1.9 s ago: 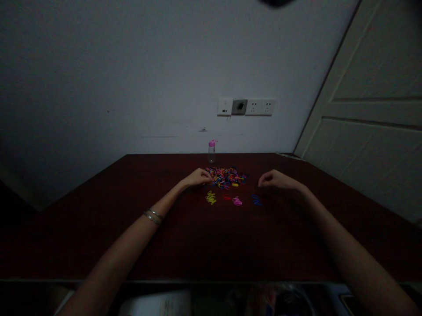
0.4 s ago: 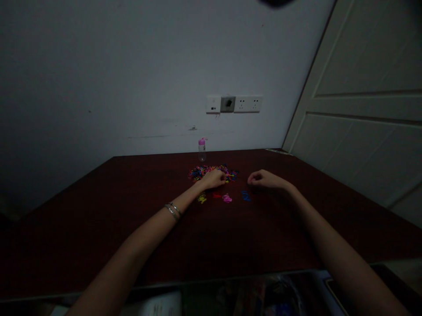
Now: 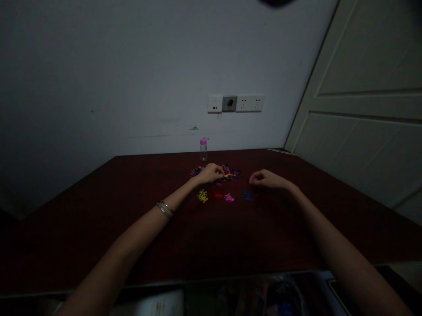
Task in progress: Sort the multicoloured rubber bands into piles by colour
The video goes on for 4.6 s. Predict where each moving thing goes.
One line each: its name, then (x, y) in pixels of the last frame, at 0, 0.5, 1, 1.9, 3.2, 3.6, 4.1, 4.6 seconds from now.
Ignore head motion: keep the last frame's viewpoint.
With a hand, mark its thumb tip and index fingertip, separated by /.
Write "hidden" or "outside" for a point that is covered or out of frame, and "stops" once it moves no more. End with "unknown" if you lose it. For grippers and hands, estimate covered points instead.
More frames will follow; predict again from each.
yellow rubber band: (226, 176) (206, 188) (203, 193) (202, 190) hidden hidden hidden hidden
red rubber band: hidden hidden hidden hidden (238, 179) (236, 178) (223, 188) (221, 188)
left hand: (224, 176)/(225, 177) (204, 188)/(204, 189) (201, 193)/(201, 194) (199, 193)/(199, 194) (195, 167)/(196, 172) stops
right hand: (253, 184)/(251, 185) (251, 185)/(250, 186) (251, 185)/(250, 186) (250, 186)/(249, 187) (239, 182)/(238, 180) (238, 180)/(237, 181) (224, 188)/(225, 189) (223, 187)/(222, 188)

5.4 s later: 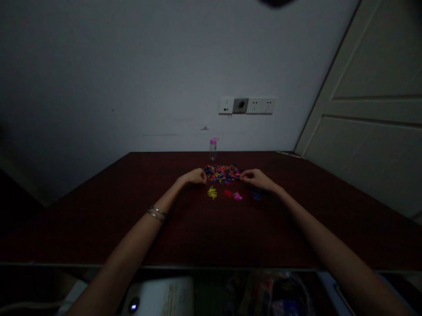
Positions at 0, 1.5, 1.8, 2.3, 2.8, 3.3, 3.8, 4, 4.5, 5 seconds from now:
blue rubber band: hidden (246, 177) (247, 177) (248, 174) (253, 187) hidden hidden hidden hidden hidden
blue rubber band: hidden hidden hidden hidden hidden hidden (243, 181) (243, 181) (250, 184) (250, 189)
left hand: (205, 184)/(205, 184) (221, 166)/(219, 170) (208, 168)/(206, 173) (207, 168)/(206, 173) (220, 167)/(219, 168) (243, 179)/(243, 179) (240, 179)/(241, 180) (241, 179)/(241, 180) (248, 181)/(250, 183) (248, 189)/(247, 189)
right hand: (241, 179)/(240, 181) (248, 179)/(245, 178) (247, 179)/(245, 178) (253, 175)/(251, 177) (258, 185)/(255, 186) (261, 174)/(259, 175) (264, 175)/(262, 177) (265, 176)/(263, 178) (268, 178)/(267, 180) (267, 181)/(264, 182)

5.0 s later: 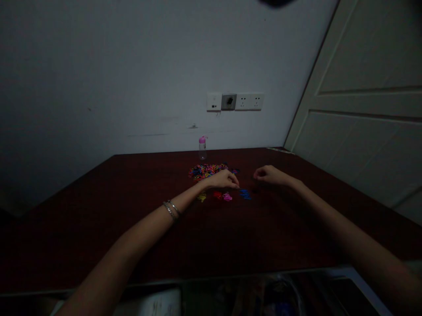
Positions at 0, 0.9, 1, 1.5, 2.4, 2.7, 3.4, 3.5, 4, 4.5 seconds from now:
blue rubber band: hidden (240, 171) (240, 171) (240, 170) (245, 169) (253, 181) (252, 188) hidden hidden hidden
blue rubber band: hidden hidden hidden hidden hidden hidden hidden (203, 184) (210, 181) (244, 193)
left hand: (238, 189)/(238, 188) (187, 163)/(188, 169) (186, 163)/(188, 170) (188, 165)/(189, 172) (187, 165)/(189, 172) (189, 166)/(189, 171) (200, 185)/(200, 185) (200, 184)/(201, 185) (208, 182)/(209, 184) (240, 194)/(242, 195)
right hand: (257, 179)/(255, 180) (243, 172)/(241, 171) (243, 172)/(240, 171) (242, 171)/(241, 170) (247, 169)/(247, 169) (258, 182)/(257, 184) (256, 186)/(256, 188) (255, 187)/(255, 188) (250, 185)/(250, 187) (251, 183)/(250, 186)

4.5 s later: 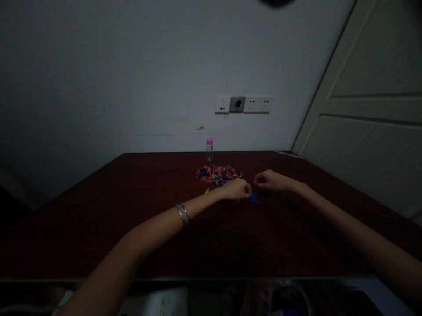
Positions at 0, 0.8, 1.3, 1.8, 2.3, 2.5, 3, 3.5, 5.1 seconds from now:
left hand: (248, 196)/(249, 197) (203, 169)/(202, 174) (203, 169)/(203, 175) (204, 171)/(203, 176) (211, 177)/(210, 178) (220, 182)/(217, 183) (215, 186)/(216, 186) (216, 184)/(216, 185) unknown
right hand: (259, 185)/(257, 188) (247, 175)/(244, 171) (249, 174)/(244, 168) (254, 190)/(248, 191) (250, 188)/(245, 188) (245, 184)/(240, 185) (240, 179)/(235, 180) (243, 181)/(239, 181) (247, 175)/(244, 172)

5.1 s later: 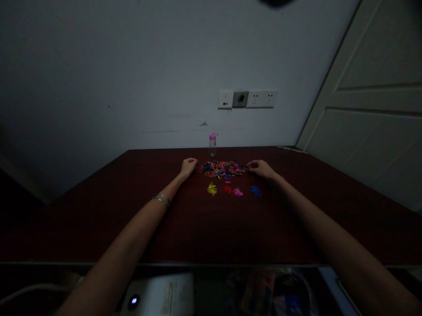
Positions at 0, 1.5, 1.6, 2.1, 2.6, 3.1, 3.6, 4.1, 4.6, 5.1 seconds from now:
right hand: (250, 170)/(247, 167) (241, 183)/(237, 183) (241, 181)/(237, 182) (242, 179)/(238, 179) (242, 179)/(238, 180) (242, 178)/(238, 179) (243, 176)/(239, 177) (241, 175)/(237, 175) (237, 185)/(233, 188) (241, 184)/(236, 186)

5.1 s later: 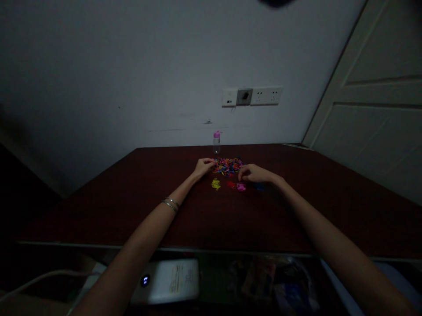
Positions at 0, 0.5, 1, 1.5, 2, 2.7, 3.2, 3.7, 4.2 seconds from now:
red rubber band: hidden hidden hidden hidden hidden (242, 168) (237, 171) (231, 174) (233, 177)
left hand: (215, 164)/(217, 164) (214, 164)/(216, 163) (215, 165)/(217, 164) (224, 178)/(226, 177) (231, 171)/(233, 173) (234, 162)/(235, 166) (207, 156)/(210, 160) (208, 156)/(211, 161) (212, 161)/(212, 165)
right hand: (244, 180)/(239, 182) (242, 189)/(237, 186) (244, 186)/(239, 185) (243, 173)/(240, 173) (248, 168)/(245, 168) (246, 170)/(241, 170) unknown

